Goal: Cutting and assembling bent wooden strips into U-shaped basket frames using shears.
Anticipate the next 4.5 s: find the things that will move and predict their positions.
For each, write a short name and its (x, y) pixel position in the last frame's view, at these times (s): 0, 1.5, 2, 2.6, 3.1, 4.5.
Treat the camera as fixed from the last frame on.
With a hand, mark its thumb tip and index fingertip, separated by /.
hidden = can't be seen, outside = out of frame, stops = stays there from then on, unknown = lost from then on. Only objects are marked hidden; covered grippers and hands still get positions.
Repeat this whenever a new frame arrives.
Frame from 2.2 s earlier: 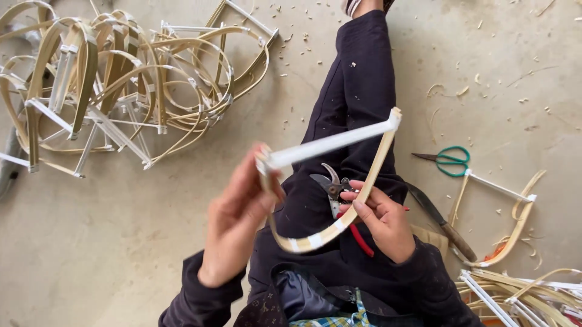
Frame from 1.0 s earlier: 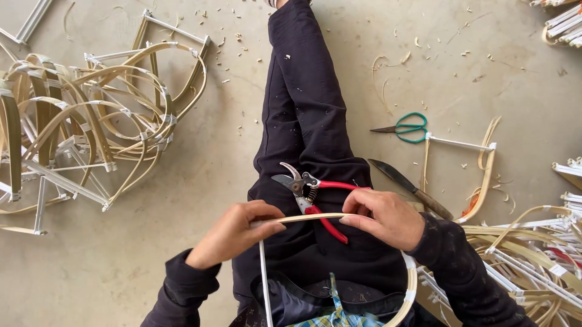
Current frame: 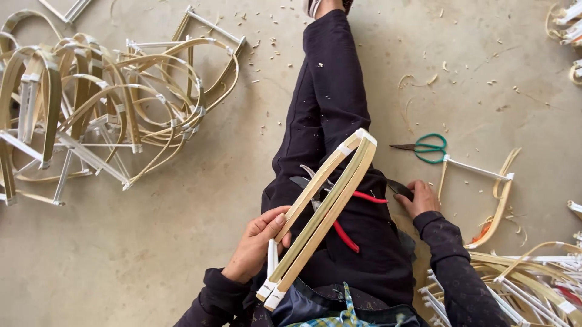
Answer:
U-shaped bamboo frame with white crossbar: (316, 216) (389, 245) (379, 277) (406, 280) (396, 267) (396, 256)
dark-bladed knife with wooden handle: (402, 191) (321, 264) (315, 279) (317, 276) (328, 268) (317, 280)
left hand: (281, 217)/(295, 209) (305, 225)/(321, 226) (286, 245)/(300, 251) (298, 240)/(313, 238) (286, 247)/(300, 244) (292, 248)/(309, 245)
right hand: (398, 195)/(411, 187) (321, 269)/(315, 231) (321, 279)/(312, 255) (319, 282)/(308, 250) (330, 275)/(323, 242) (318, 287)/(309, 256)

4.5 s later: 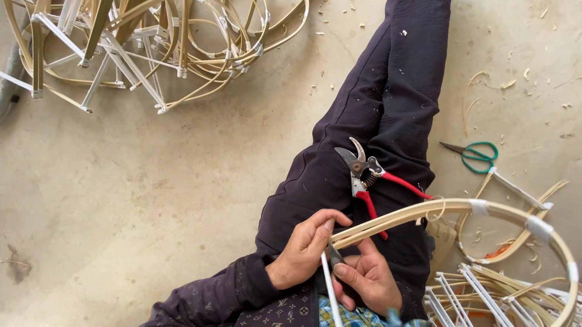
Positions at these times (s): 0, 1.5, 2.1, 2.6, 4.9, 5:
U-shaped bamboo frame with white crossbar: (446, 263) (343, 289) (322, 298) (321, 304) hidden hidden
U-shaped bamboo frame with white crossbar: (502, 218) (502, 218) (502, 218) (502, 218) (504, 222) (513, 223)
dark-bladed knife with wooden handle: (336, 257) (353, 253) (325, 276) (336, 284) (435, 213) (435, 213)
left hand: (330, 221)/(346, 223) (277, 249)/(294, 251) (289, 285)/(306, 283) (268, 301)/(287, 291) (134, 72)/(140, 55) (180, 70)/(175, 59)
right hand: (341, 265)/(336, 232) (356, 261)/(352, 231) (331, 277)/(324, 268) (337, 277)/(331, 265) (457, 205)/(473, 206) (476, 207)/(482, 206)

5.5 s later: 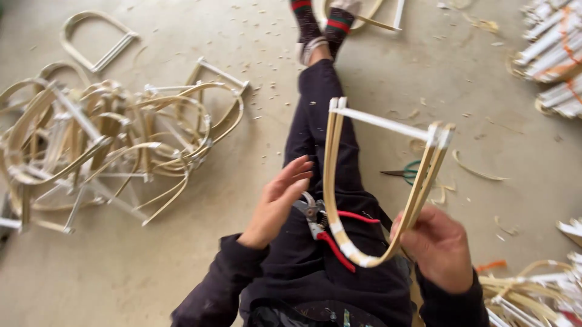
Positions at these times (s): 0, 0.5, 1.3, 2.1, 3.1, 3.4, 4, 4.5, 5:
U-shaped bamboo frame with white crossbar: (382, 182) (290, 252) (264, 233) (294, 235) (303, 283) (229, 255) (287, 159) (366, 240) (335, 203)
red-handled pruning shears: (320, 221) (320, 221) (366, 186) (366, 224) (407, 210) (329, 214) (304, 229) stops
left hand: (301, 182)/(303, 158) (283, 185)/(285, 165) (269, 226)/(276, 206) (248, 195)/(247, 170) (306, 233)/(319, 217) (254, 198)/(261, 184) (219, 180)/(223, 163) (314, 247)/(328, 244) (308, 230)/(319, 224)
right hand: (407, 235)/(405, 216) (297, 323)/(291, 309) (359, 207)/(361, 167) (356, 261)/(340, 211) (375, 213)/(386, 183) (323, 234)/(329, 188) (337, 224)/(336, 200) (403, 188)/(415, 160) (400, 262)/(402, 245)

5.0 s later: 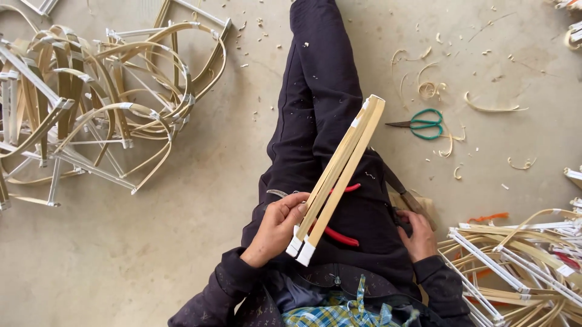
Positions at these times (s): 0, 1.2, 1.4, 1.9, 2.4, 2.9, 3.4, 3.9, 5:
U-shaped bamboo frame with white crossbar: (336, 177) (315, 188) (337, 183) (346, 201) (341, 200) (345, 202) (339, 200) (345, 186) (334, 184)
dark grey and green sanding cloth: (403, 223) (428, 153) (404, 158) (312, 217) (329, 172) (347, 156) (310, 209) (337, 158) (325, 164)
left hand: (307, 206)/(318, 199) (280, 210)/(296, 200) (290, 210)/(305, 202) (296, 210)/(310, 201) (290, 211)/(305, 202) (294, 209)/(309, 198) (290, 203)/(306, 194) (293, 203)/(309, 191) (290, 199)/(306, 189)
right hand: (399, 229)/(402, 211) (422, 143)/(436, 127) (415, 149)/(427, 132) (313, 211)/(316, 200) (335, 159)/(343, 153) (343, 153)/(357, 153) (311, 203)/(323, 190) (330, 158)/(342, 145) (326, 165)/(337, 160)

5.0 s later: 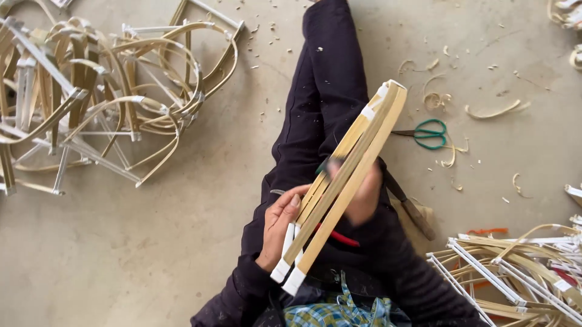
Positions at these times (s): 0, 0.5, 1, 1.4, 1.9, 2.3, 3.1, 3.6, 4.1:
U-shaped bamboo frame with white crossbar: (340, 186) (346, 186) (332, 187) (351, 198) (329, 162) (384, 204) (360, 192) (353, 175) (340, 161)
dark grey and green sanding cloth: (331, 167) (331, 177) (305, 217) (315, 213) (346, 178) (322, 205) (381, 142) (364, 151) (313, 180)
left hand: (296, 199)/(312, 191) (296, 193)/(313, 187) (291, 191)/(307, 187) (292, 192)/(309, 185) (287, 214)/(304, 193) (303, 217)/(318, 207) (292, 227)/(308, 215) (287, 226)/(302, 215) (308, 226)/(320, 214)
right hand: (332, 168)/(343, 163) (327, 176)/(336, 157) (306, 210)/(317, 181) (308, 213)/(318, 184) (334, 171)/(335, 171) (316, 202)/(319, 198) (373, 136)/(370, 137) (355, 149)/(359, 154) (319, 179)/(312, 184)

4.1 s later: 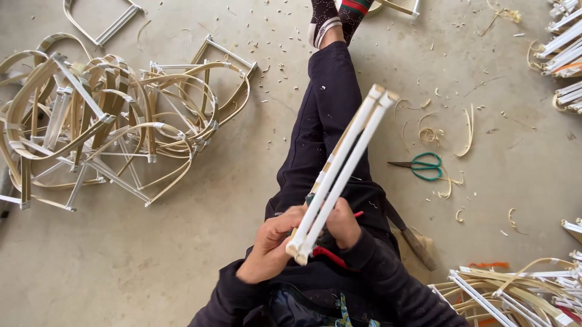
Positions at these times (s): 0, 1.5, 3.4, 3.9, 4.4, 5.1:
U-shaped bamboo frame with white crossbar: (338, 177) (357, 186) hidden (107, 152) stops
U-shaped bamboo frame with white crossbar: hidden hidden (517, 185) (302, 223) (261, 226) (294, 279)
red-handled pruning shears: (318, 236) (318, 236) (318, 236) (318, 236) (318, 236) (423, 190)
dark grey and green sanding cloth: (314, 200) (371, 145) (419, 276) stops
left hand: (308, 238)/(319, 229) (315, 239)/(327, 251) (235, 153)/(243, 144) (281, 175)/(290, 164) (284, 186)/(298, 178) (297, 226)/(310, 216)
right hand: (319, 200)/(313, 205) (367, 142)/(370, 145) (516, 240)/(522, 233) (388, 242)/(385, 227) (329, 255)/(326, 220) (386, 197)/(396, 168)

